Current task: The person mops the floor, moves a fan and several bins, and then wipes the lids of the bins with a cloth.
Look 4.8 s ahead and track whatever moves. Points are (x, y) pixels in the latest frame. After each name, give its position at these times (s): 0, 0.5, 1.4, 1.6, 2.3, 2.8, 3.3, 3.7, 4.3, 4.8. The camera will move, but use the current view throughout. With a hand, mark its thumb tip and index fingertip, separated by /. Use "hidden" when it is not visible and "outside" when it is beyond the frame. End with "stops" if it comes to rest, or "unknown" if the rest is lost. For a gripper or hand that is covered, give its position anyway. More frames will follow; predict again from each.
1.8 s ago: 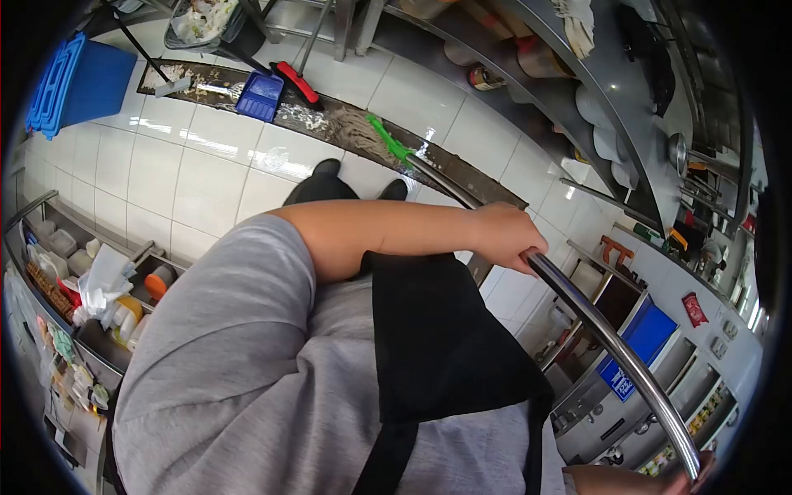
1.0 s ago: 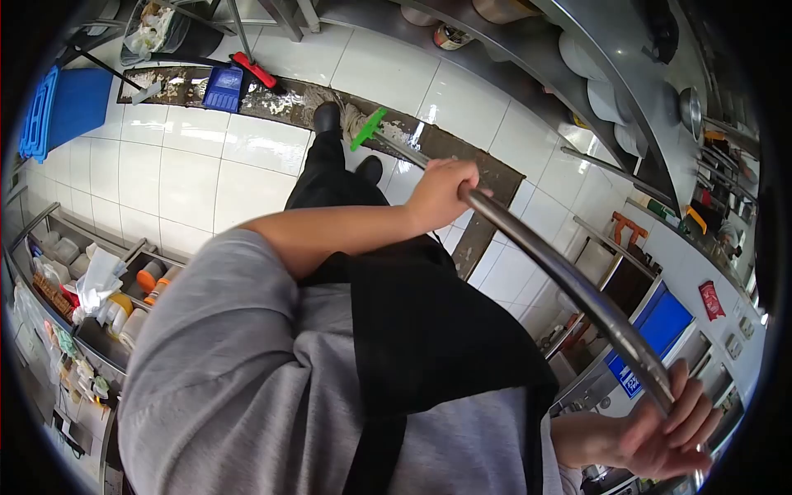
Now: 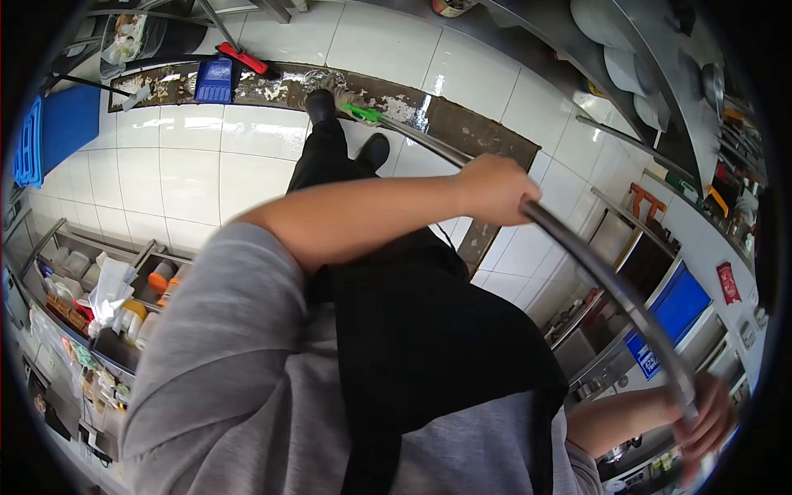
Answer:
string mop with steel handle and green clamp: (530, 208) (490, 169) (632, 97) (645, 104) (650, 62) (642, 42) (638, 53) (651, 83) (578, 134) (571, 117)
left hand: (521, 219)/(514, 205) (506, 159)/(478, 164) unknown

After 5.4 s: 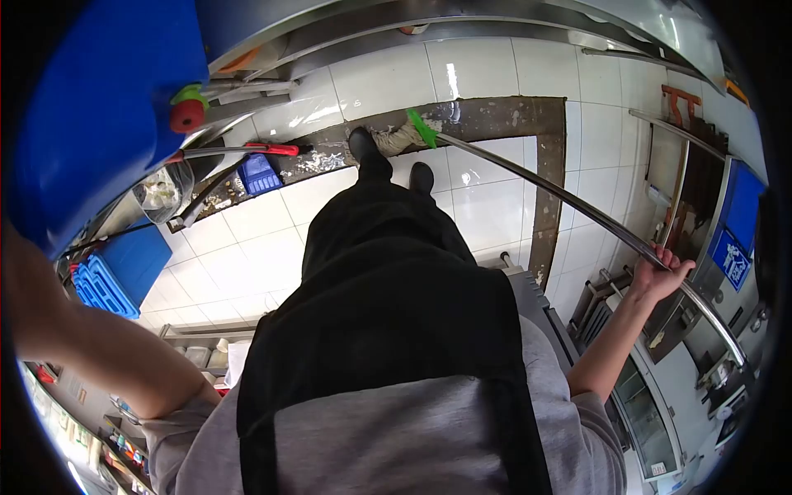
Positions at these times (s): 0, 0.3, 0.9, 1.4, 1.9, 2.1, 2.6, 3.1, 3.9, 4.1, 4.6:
string mop with steel handle and green clamp: (569, 199) (572, 257) (562, 266) (522, 244) (555, 258) (559, 231) (586, 188) (575, 115) (572, 117) (552, 119) (520, 152)
right hand: (693, 264)/(672, 267) (684, 342)/(659, 346) (676, 380)/(671, 368) (592, 384)/(590, 369) (635, 331)/(626, 327) (644, 318)/(634, 313) (673, 261)/(659, 270) (692, 179)/(679, 199) (684, 168)/(670, 190) (678, 175)/(661, 198) (661, 212)/(639, 235)

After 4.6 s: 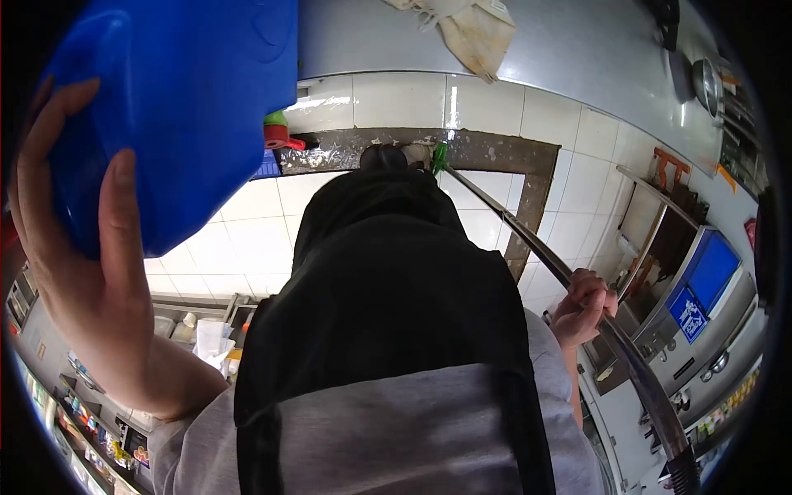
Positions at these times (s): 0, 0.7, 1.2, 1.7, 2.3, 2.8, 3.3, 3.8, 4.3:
string mop with steel handle and green clamp: (526, 235) (518, 233) (522, 224) (373, 367) (274, 438) (230, 453) (203, 430) (167, 433) (146, 426)
left hand: (105, 158)/(90, 89) (91, 177)/(89, 111) (158, 177)/(135, 120) unknown
right hand: (604, 294)/(588, 302) (599, 303)/(583, 307) (620, 265)/(609, 274) unknown

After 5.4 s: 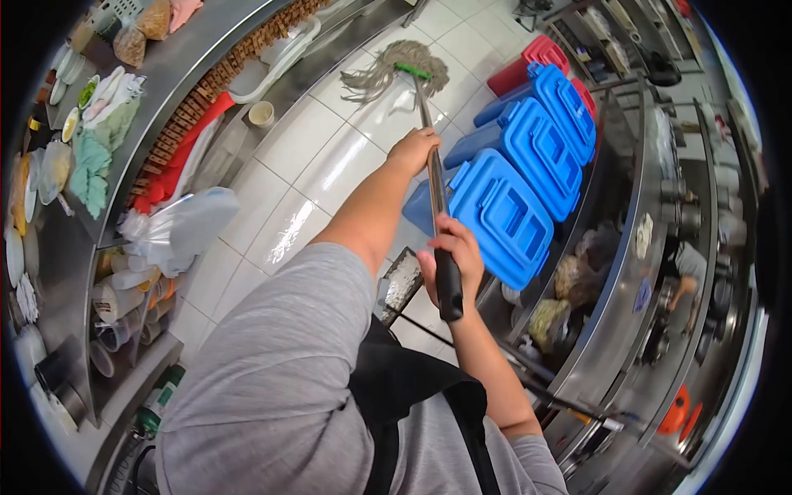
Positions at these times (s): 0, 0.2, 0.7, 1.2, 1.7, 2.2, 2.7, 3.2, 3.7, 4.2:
string mop with steel handle and green clamp: (434, 167) (446, 143) (458, 213) (522, 199) (532, 192) (321, 396) (209, 446) (295, 446) (318, 439) (251, 418)
left hand: (436, 151)/(436, 148) (434, 139)/(441, 133) (428, 208)/(415, 210) (502, 198)/(480, 196) (524, 189)/(524, 179) (361, 355)/(344, 348) (230, 399)/(222, 402) (356, 384)/(349, 381) (364, 401)/(357, 392) (274, 390)/(265, 390)
right hand: (421, 255)/(438, 248) (444, 234)/(462, 223) (651, 365)/(641, 345) (719, 321)/(705, 327) (623, 307)/(621, 305) outside outside unknown

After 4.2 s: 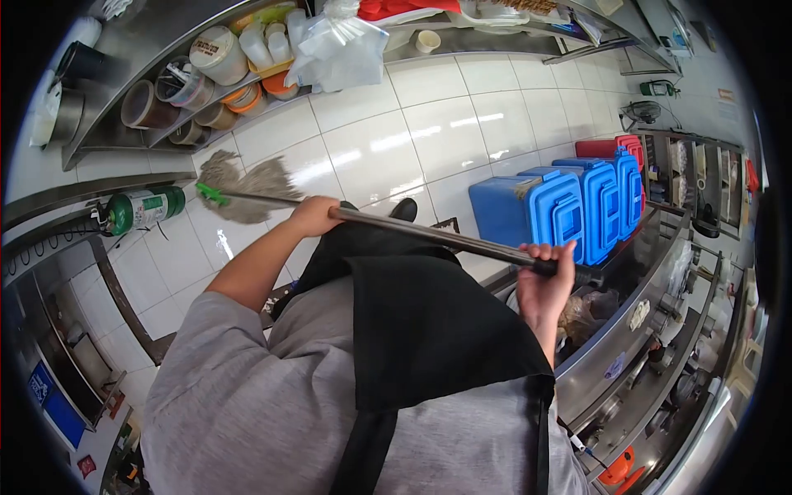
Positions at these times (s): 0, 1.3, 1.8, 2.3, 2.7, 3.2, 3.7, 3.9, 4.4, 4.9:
string mop with steel handle and green clamp: (340, 213) (632, 171) (645, 90) (707, 97) (704, 113) (691, 107) (695, 121) (697, 128) (692, 147) (703, 153)
left hand: (347, 221)/(334, 217) (581, 189)/(582, 182) (614, 109)/(627, 115) unknown
right hand: (586, 247)/(566, 258) (725, 263)/(721, 261) (636, 109)/(642, 112) (710, 127)/(711, 132) (710, 127)/(711, 131) (715, 112)/(716, 115) (728, 134)/(726, 136) (730, 141)/(727, 144) (710, 147)/(709, 150) (727, 153)/(726, 156)

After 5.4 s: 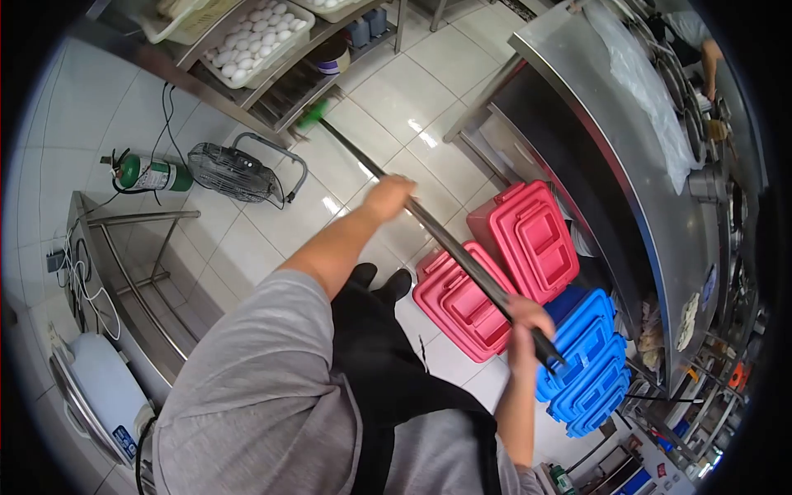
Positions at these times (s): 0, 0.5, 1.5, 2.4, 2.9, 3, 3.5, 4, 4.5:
string mop with steel handle and green clamp: (413, 205) (486, 288) (350, 101) outside outside outside outside outside outside
left hand: (412, 205)/(411, 198) (471, 284)/(469, 276) (398, 180)/(380, 168) (491, 40)/(489, 30) (524, 0)/outside outside outside outside outside
right hand: (513, 333)/(519, 325) (585, 436)/(590, 425) unknown

